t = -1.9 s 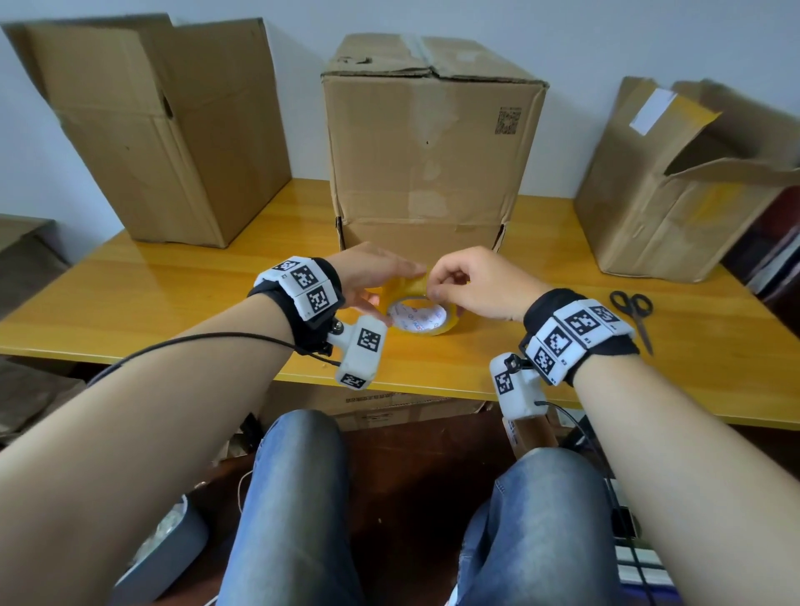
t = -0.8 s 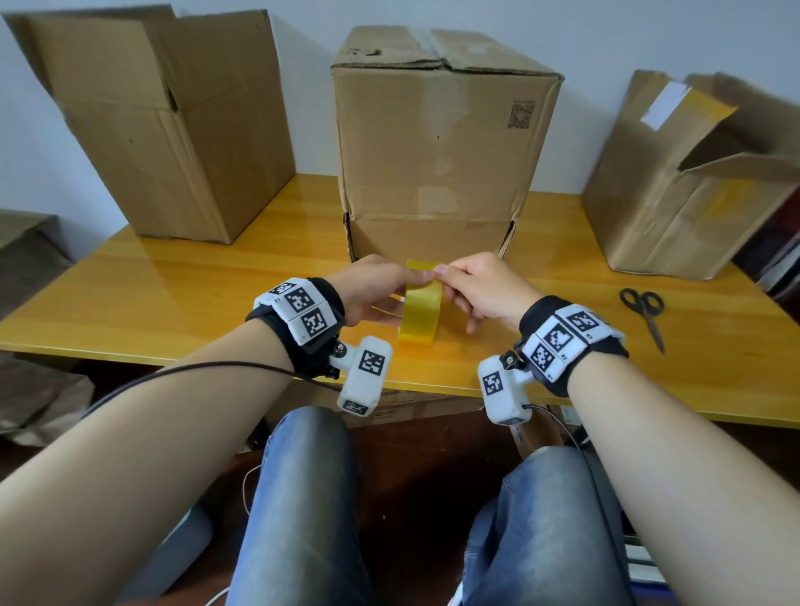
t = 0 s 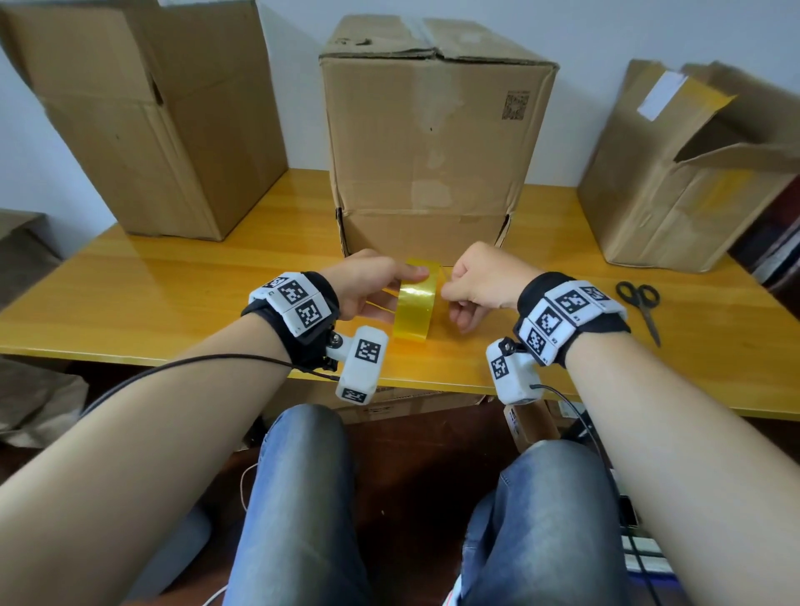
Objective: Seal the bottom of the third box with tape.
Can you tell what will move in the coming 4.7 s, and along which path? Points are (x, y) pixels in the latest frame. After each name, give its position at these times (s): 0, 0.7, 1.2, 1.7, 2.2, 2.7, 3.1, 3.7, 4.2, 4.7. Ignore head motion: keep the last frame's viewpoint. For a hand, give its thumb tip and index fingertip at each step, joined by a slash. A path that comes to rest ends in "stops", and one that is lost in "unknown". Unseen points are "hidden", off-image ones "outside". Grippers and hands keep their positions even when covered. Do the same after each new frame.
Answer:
roll of yellowish clear packing tape: (416, 301) (413, 301) (416, 300) (409, 296) (397, 294) (393, 295) (387, 291) (384, 290) (374, 297) (383, 287)
left hand: (429, 274)/(422, 287) (422, 269)/(417, 280) (424, 267)/(420, 281) (416, 259)/(414, 276) (395, 255)/(394, 276) (382, 253)/(390, 276) (378, 241)/(387, 266) (378, 238)/(385, 267) (366, 256)/(366, 273) (373, 251)/(378, 263)
right hand: (445, 295)/(454, 310) (441, 276)/(445, 283) (438, 282)/(447, 288) (448, 271)/(446, 272) (443, 267)/(438, 269) (440, 273)/(445, 284) (446, 264)/(448, 285) (457, 255)/(483, 297) (461, 265)/(448, 275) (480, 260)/(472, 261)

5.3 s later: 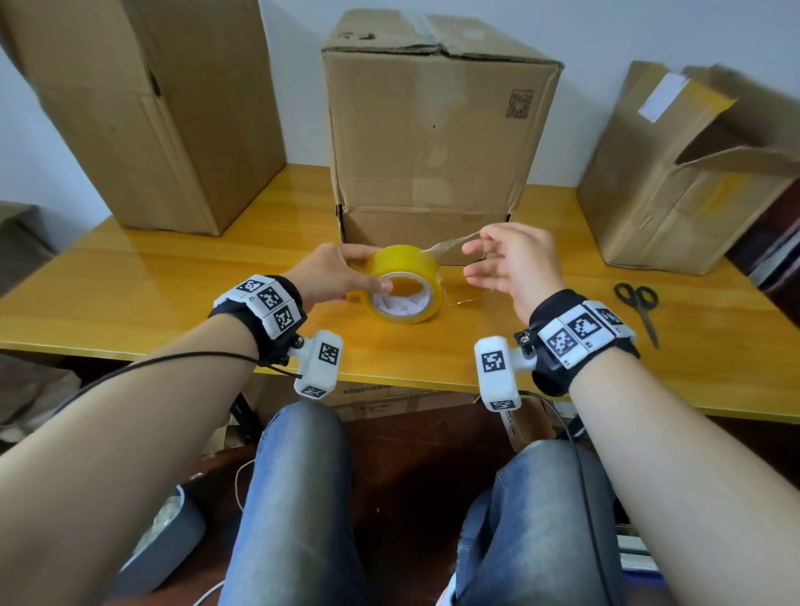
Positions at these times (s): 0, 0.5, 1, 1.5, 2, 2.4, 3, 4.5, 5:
roll of yellowish clear packing tape: (402, 285) (387, 285) (397, 289) (400, 289) (387, 284) (378, 283) (349, 282) (327, 271) (327, 271)
left hand: (396, 282)/(395, 255) (366, 292)/(376, 258) (416, 292)/(421, 253) (402, 292)/(406, 249) (379, 288)/(379, 254) (365, 289)/(365, 253) (332, 297)/(328, 272) (348, 211)/(334, 189) (375, 128)/(382, 148)
right hand: (489, 233)/(479, 236) (471, 201)/(458, 206) (451, 186)/(437, 194) (473, 218)/(460, 229) (475, 244)/(462, 258) (429, 275)/(431, 254) (460, 303)/(465, 286) (414, 143)/(417, 154) (381, 121)/outside

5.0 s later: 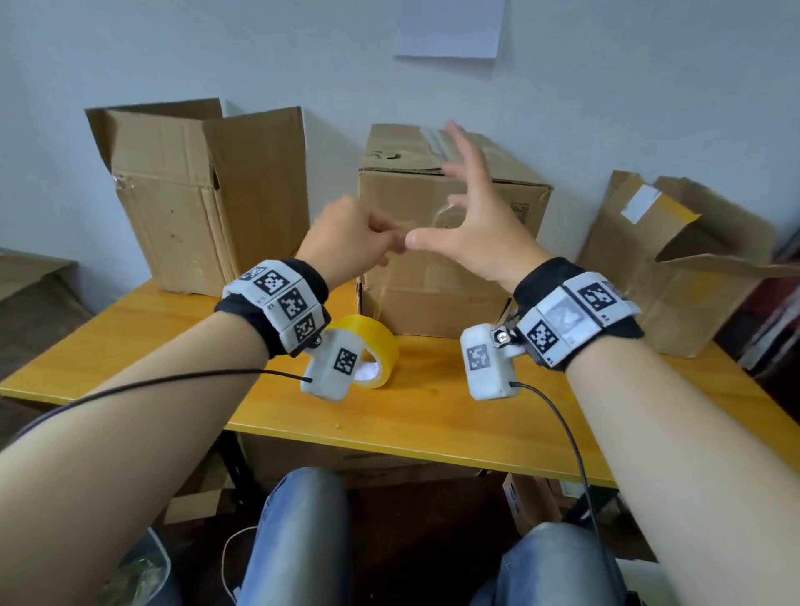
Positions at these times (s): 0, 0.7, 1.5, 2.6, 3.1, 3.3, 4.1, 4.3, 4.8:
roll of yellowish clear packing tape: (365, 351) (419, 313) (512, 149) (488, 192) (469, 201) (462, 197) (458, 209) stops
left hand: (400, 233)/(404, 248) (454, 103)/(467, 126) outside outside (453, 61)/(456, 66) (452, 70)/(454, 77) (448, 135)/(436, 115) (446, 154)/(447, 117) (442, 162)/(459, 101)
right hand: (406, 233)/(444, 129) (418, 299)/(421, 313) (490, 117)/(473, 154) (464, 149)/(456, 189) (458, 172)/(450, 201) (452, 166)/(451, 196) (449, 174)/(446, 209) stops

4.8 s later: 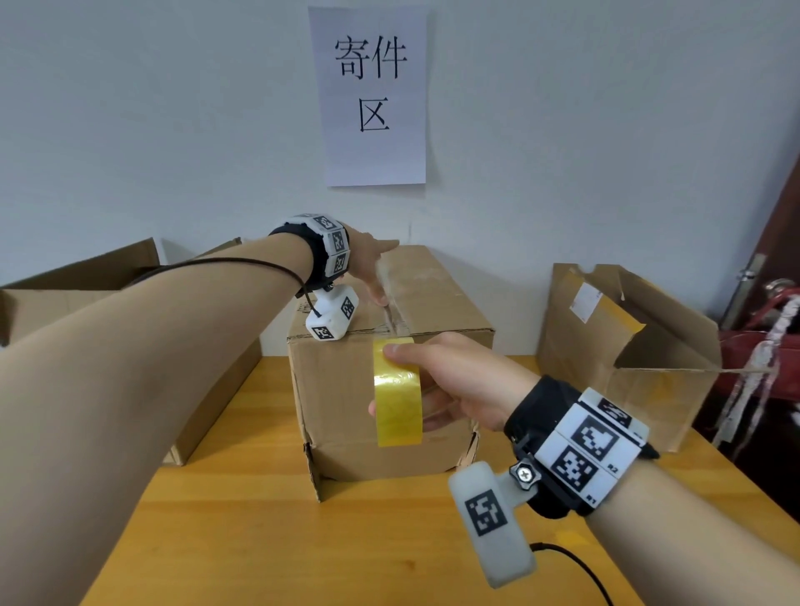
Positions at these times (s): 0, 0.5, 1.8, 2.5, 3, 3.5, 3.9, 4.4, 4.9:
roll of yellowish clear packing tape: (398, 392) (396, 393) (394, 400) (394, 431) stops
left hand: (383, 304)/(393, 237) (380, 262)/(393, 280) (401, 325)/(402, 311) (397, 330)/(395, 311) (397, 349)/(401, 287) (393, 355)/(399, 300) (389, 361)/(385, 317) (513, 338)/(520, 313) (611, 449)/(616, 446)
right hand: (383, 350)/(386, 377) (385, 351)/(384, 377) (384, 350)/(378, 381) (386, 375)/(382, 411) (385, 373)/(383, 402) (386, 357)/(388, 388) (432, 362)/(418, 397) (524, 390)/(514, 410) (646, 485)/(640, 492)

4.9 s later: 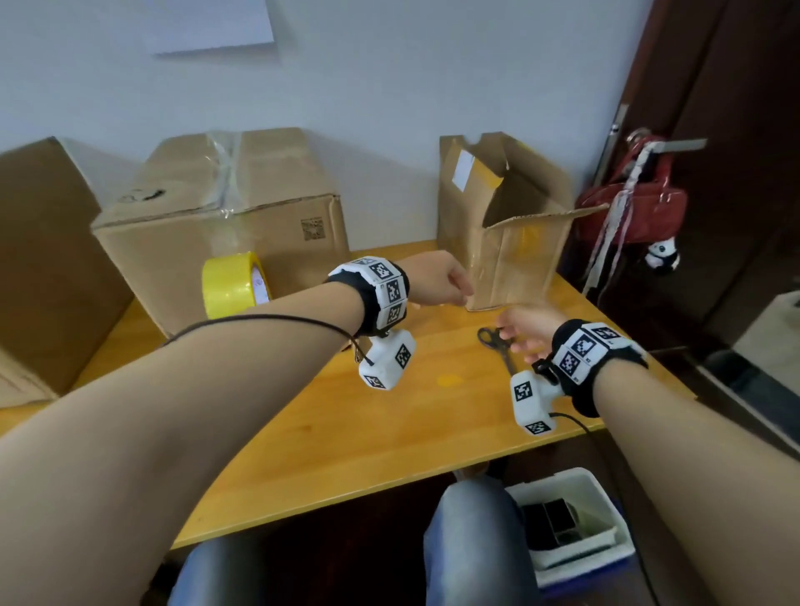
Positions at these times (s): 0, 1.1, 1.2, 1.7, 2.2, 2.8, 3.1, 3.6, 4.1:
roll of yellowish clear packing tape: (235, 289) (235, 289) (235, 289) (235, 289) (236, 311) (244, 305) stops
black-handled scissors: (502, 349) (458, 235) (447, 217) (327, 168) (235, 181) (204, 209) (207, 214) (197, 221) (212, 220)
left hand: (467, 295)/(473, 294) (454, 262)/(446, 272) (436, 250)/(436, 260) (213, 170)/(213, 220) (229, 291)/(232, 311) (226, 270)/(245, 297) (228, 272)/(247, 300) stops
right hand: (502, 323)/(499, 330) (469, 210)/(469, 229) (452, 197)/(450, 212) (337, 137)/(329, 146) (221, 141)/(258, 159) (191, 183)/(234, 178) (183, 190)/(233, 183) (180, 194)/(232, 185) (192, 191)/(244, 185)

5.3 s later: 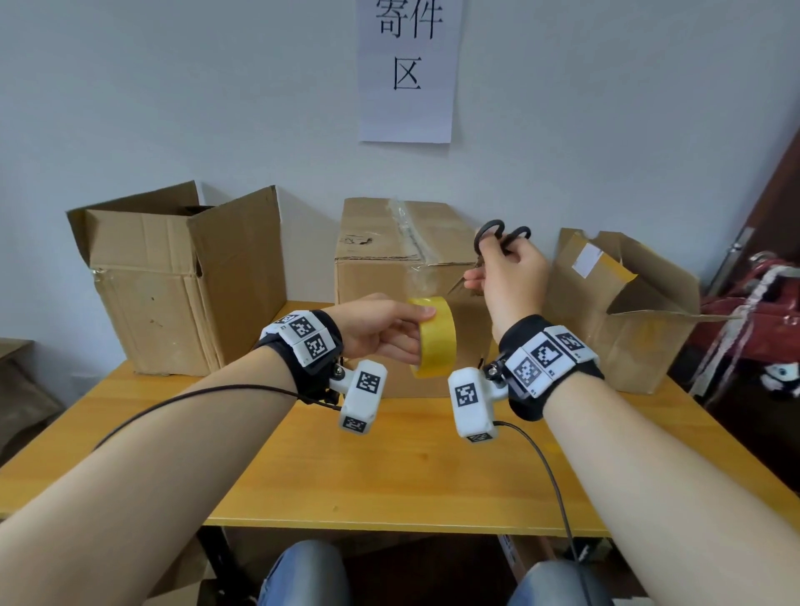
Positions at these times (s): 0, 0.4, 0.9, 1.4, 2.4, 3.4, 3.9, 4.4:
roll of yellowish clear packing tape: (432, 336) (431, 334) (431, 332) (436, 355) (488, 392) (585, 407) (574, 415) (574, 415)
black-handled scissors: (484, 260) (450, 263) (431, 268) (434, 265) (529, 429) (531, 440) stops
left hand: (434, 315)/(430, 333) (434, 316)/(431, 336) (435, 315)/(434, 333) (439, 340)/(427, 356) (495, 375)/(478, 387) (557, 350)/(565, 353) (482, 215)/(484, 227) (417, 252)/(421, 251)
right hand: (486, 232)/(483, 249) (449, 232)/(447, 252) (432, 242)/(430, 260) (430, 233)/(438, 249) (530, 396)/(537, 406) (573, 402)/(580, 399) (488, 213)/(475, 226) (428, 248)/(450, 275)

